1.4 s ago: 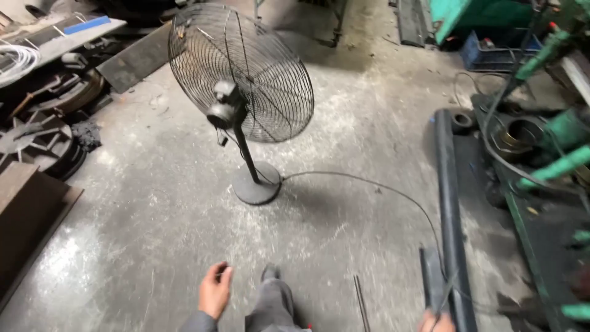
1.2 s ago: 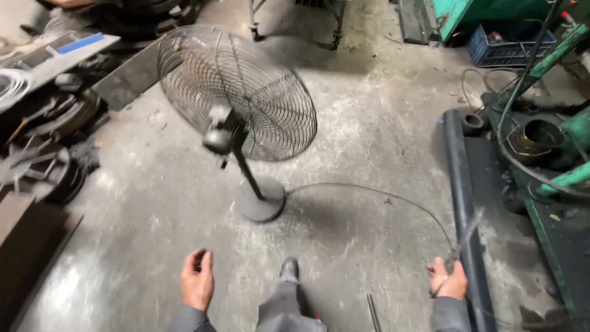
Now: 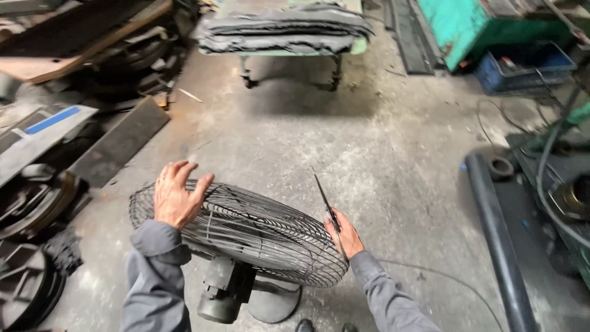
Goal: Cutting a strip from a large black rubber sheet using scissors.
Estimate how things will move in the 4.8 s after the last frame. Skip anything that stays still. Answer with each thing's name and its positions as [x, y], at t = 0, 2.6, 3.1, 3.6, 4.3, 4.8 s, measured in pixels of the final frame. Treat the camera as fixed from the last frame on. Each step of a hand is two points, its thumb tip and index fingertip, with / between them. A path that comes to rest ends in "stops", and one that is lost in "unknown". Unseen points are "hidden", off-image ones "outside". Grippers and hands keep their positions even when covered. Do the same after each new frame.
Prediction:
large metal scissors: [330, 210] hidden [457, 33] [446, 17] outside outside
left hand: [206, 176]/[192, 166] [453, 69]/[449, 65] [430, 28]/[425, 26] outside outside outside

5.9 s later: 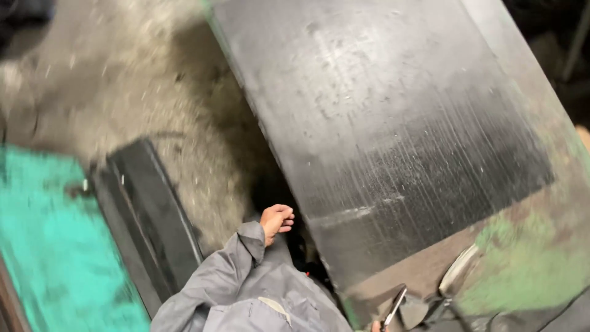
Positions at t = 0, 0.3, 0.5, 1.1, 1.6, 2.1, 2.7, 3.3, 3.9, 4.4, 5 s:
large metal scissors: [369, 305] [406, 316] [395, 313] [383, 326] [376, 329] [367, 319] [356, 309] stops
left hand: [292, 209]/[294, 209] [315, 258]/[312, 266] [330, 264]/[328, 268] [337, 265]/[334, 266] [334, 270]/[335, 269] [336, 283]/[336, 286] [335, 286]/[336, 287] [335, 282]/[334, 282] [336, 283]/[333, 281] [344, 279]/[343, 286] [345, 282]/[342, 292]

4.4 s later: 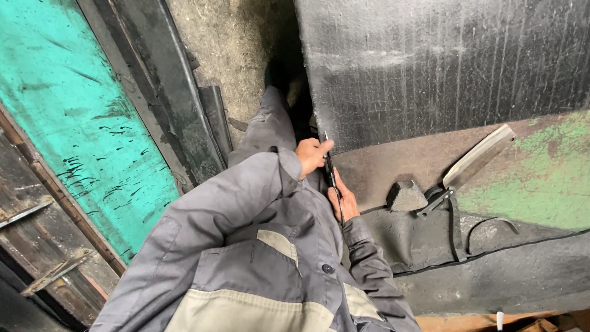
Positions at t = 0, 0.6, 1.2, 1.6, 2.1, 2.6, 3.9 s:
large metal scissors: [332, 175] [331, 173] [331, 156] [330, 159] [332, 160] [327, 141] [322, 116]
narrow black rubber strip: hidden hidden [324, 155] [325, 157] [321, 150] [319, 131] [318, 111]
left hand: [330, 139]/[327, 148] [333, 144]/[325, 153] [324, 143]/[324, 151] [332, 126]/[320, 132] [322, 129]/[319, 135] [326, 119]/[319, 128] [324, 80]/[313, 89]
right hand: [329, 187]/[334, 168] [326, 187]/[334, 169] [329, 173]/[338, 151] [325, 173]/[335, 152] [329, 178]/[338, 154] [322, 156]/[330, 133] [315, 130]/[324, 109]

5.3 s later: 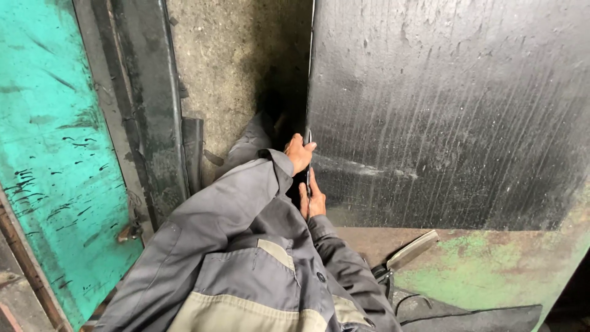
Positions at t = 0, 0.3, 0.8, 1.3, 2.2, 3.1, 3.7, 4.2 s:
large metal scissors: [309, 172] [313, 172] [314, 153] [317, 154] [312, 150] [314, 128] [318, 106] [315, 106]
narrow black rubber strip: [305, 162] [307, 161] [310, 146] [311, 142] [308, 138] [310, 124] [313, 102] [311, 103]
left hand: [314, 143]/[303, 142] [308, 140]/[305, 147] [320, 121]/[309, 127] [313, 127]/[312, 131] [311, 118]/[308, 121] [321, 99]/[309, 102] [315, 92]/[311, 101] [326, 75]/[311, 75]
right hand: [302, 185]/[312, 168] [306, 186]/[321, 169] [305, 164]/[316, 147] [313, 167]/[319, 149] [304, 165]/[319, 147] [305, 140]/[317, 124] [313, 118]/[322, 102] [306, 117]/[319, 103]

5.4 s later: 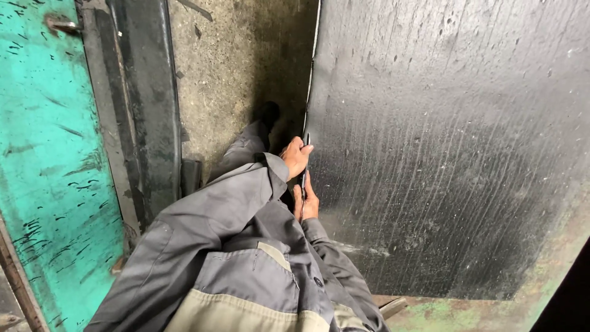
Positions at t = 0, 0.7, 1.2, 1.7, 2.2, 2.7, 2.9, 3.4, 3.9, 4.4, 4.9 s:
large metal scissors: [304, 175] [311, 157] [307, 156] [314, 133] [311, 133] [313, 135] [317, 113] [315, 106] [313, 108] [323, 79] [318, 83]
narrow black rubber strip: [301, 172] [306, 155] [303, 155] [307, 133] [309, 131] [308, 116] [312, 107] [309, 103] [309, 99] [317, 81] [313, 85]
left hand: [312, 147]/[302, 149] [311, 146]/[305, 149] [316, 126]/[305, 129] [306, 124]/[302, 133] [320, 99]/[309, 102] [311, 91]/[305, 97] [312, 100]/[309, 109] [321, 75]/[310, 82] [317, 73]/[310, 80] [325, 63]/[314, 71] [326, 53]/[314, 57]
right hand: [295, 186]/[307, 171] [306, 168]/[313, 152] [297, 166]/[310, 153] [310, 143]/[316, 129] [302, 140]/[311, 127] [309, 145]/[320, 130] [314, 121]/[322, 107] [307, 116]/[319, 101] [304, 120]/[317, 104] [318, 89]/[324, 77] [309, 93]/[320, 81]

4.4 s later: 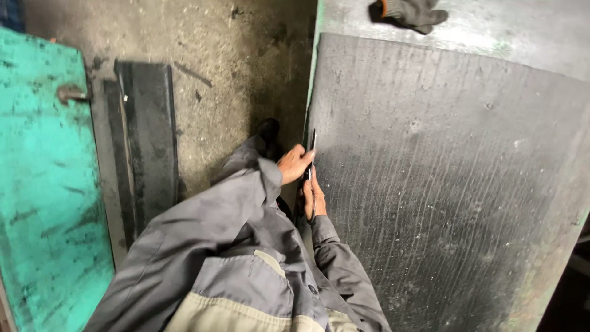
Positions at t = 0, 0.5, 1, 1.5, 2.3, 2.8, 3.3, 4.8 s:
large metal scissors: [311, 170] [306, 171] [313, 153] [311, 150] [315, 124] [313, 127] [314, 128] [318, 111]
narrow black rubber strip: [305, 168] [302, 170] [306, 152] [307, 150] [309, 127] [309, 127] [310, 119] [314, 86]
left hand: [312, 154]/[303, 158] [313, 144]/[302, 146] [305, 143]/[302, 149] [320, 124]/[307, 127] [309, 120]/[305, 127] [322, 104]/[309, 108] [312, 96]/[307, 102] [312, 76]/[309, 87]
right hand: [307, 180]/[311, 166] [298, 181]/[308, 168] [310, 163]/[316, 150] [304, 157]/[313, 145] [313, 132]/[315, 121] [304, 134]/[311, 125] [305, 139]/[317, 125] [313, 119]/[325, 109]

